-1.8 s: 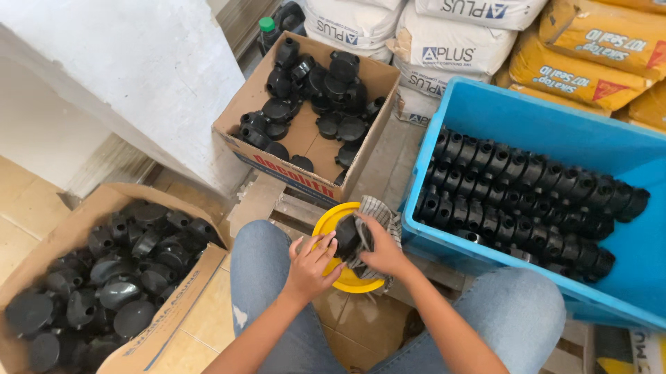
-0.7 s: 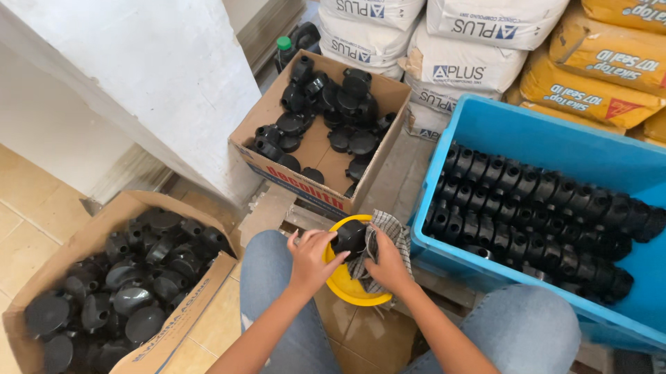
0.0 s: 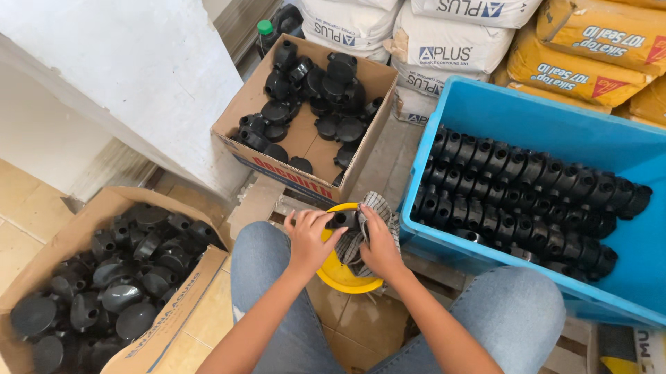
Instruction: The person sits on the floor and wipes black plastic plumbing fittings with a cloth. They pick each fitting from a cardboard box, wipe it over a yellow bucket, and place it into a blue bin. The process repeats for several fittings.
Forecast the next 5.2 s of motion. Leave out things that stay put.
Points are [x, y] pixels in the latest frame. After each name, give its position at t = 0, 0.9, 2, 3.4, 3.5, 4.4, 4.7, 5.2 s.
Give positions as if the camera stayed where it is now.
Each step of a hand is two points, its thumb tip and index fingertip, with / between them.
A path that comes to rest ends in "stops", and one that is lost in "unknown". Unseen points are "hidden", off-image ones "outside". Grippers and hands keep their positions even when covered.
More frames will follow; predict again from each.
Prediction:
left hand: [344, 229]/[333, 215] [340, 239]/[337, 218] [328, 232]/[324, 214] [333, 249]/[333, 227] [334, 247]/[332, 225] [335, 242]/[331, 222] [335, 248]/[329, 222] [347, 236]/[337, 214]
right hand: [366, 241]/[361, 204] [338, 241]/[344, 208] [326, 270]/[341, 228] [342, 236]/[351, 210] [345, 235]/[355, 212] [355, 232]/[348, 212] [353, 220]/[368, 216] [378, 220]/[371, 205]

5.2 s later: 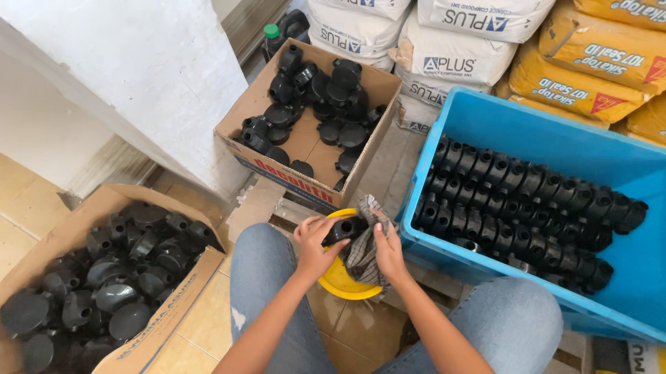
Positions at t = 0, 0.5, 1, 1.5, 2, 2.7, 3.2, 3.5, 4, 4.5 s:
black round plastic fitting: [344, 230] [337, 237] [338, 230] [331, 238] [331, 235] [332, 239] [327, 242] [328, 243] [330, 245] [325, 236]
left hand: [348, 239]/[339, 217] [335, 240]/[332, 230] [330, 235]/[328, 223] [324, 245]/[330, 235] [333, 246]/[335, 230] [329, 241]/[328, 227] [319, 246]/[323, 236] [325, 249]/[327, 239] [329, 250]/[331, 242] [319, 240]/[323, 227]
right hand: [379, 224]/[373, 210] [336, 249]/[343, 218] [379, 229]/[380, 216] [344, 245]/[338, 227] [351, 241]/[339, 227] [348, 237]/[345, 231] [339, 247]/[340, 233] [339, 237]/[338, 227] [341, 240]/[342, 228] [330, 250]/[329, 227]

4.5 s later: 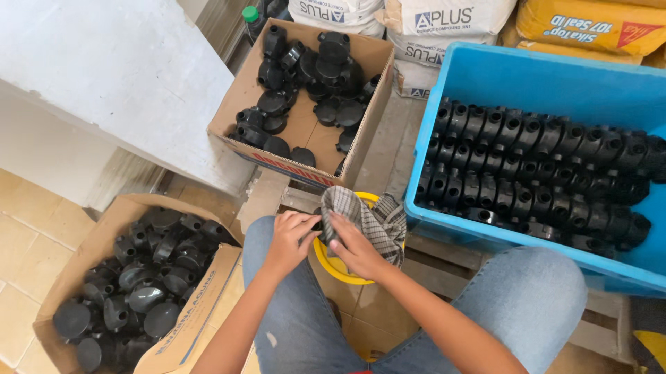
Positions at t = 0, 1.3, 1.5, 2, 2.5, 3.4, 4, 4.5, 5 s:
black round plastic fitting: [325, 228] [333, 215] [334, 216] [344, 219] [340, 223] [338, 222] [444, 164] [452, 149] [446, 148]
left hand: [320, 232]/[321, 218] [325, 224]/[315, 219] [328, 227]/[317, 220] [336, 230]/[325, 223] [340, 228]/[328, 221] [348, 229]/[341, 217] [439, 174]/[444, 148] [446, 149]/[447, 148] [445, 149]/[446, 139]
right hand: [330, 241]/[328, 218] [339, 224]/[356, 207] [335, 228]/[354, 201] [373, 214]/[371, 208] [343, 234]/[346, 212] [361, 244]/[366, 197] [433, 178]/[455, 151] [443, 151]/[464, 145] [431, 170]/[445, 146]

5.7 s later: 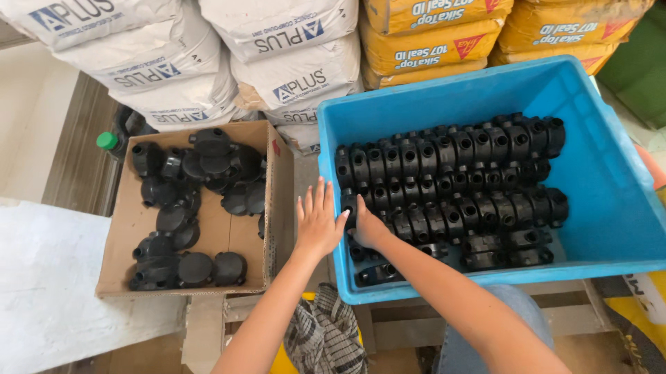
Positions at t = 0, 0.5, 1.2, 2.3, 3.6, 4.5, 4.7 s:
right hand: [349, 233]/[359, 196] [347, 235]/[363, 192] [348, 236]/[349, 193] [349, 236]/[361, 191] [366, 239]/[359, 200] [348, 232]/[357, 193] [348, 233]/[352, 192]

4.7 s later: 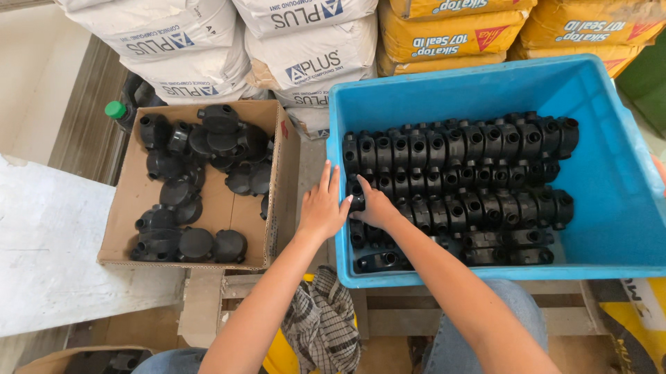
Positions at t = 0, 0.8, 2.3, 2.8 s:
right hand: [353, 217]/[359, 177] [351, 218]/[357, 180] [359, 229]/[353, 190] [359, 212]/[350, 180]

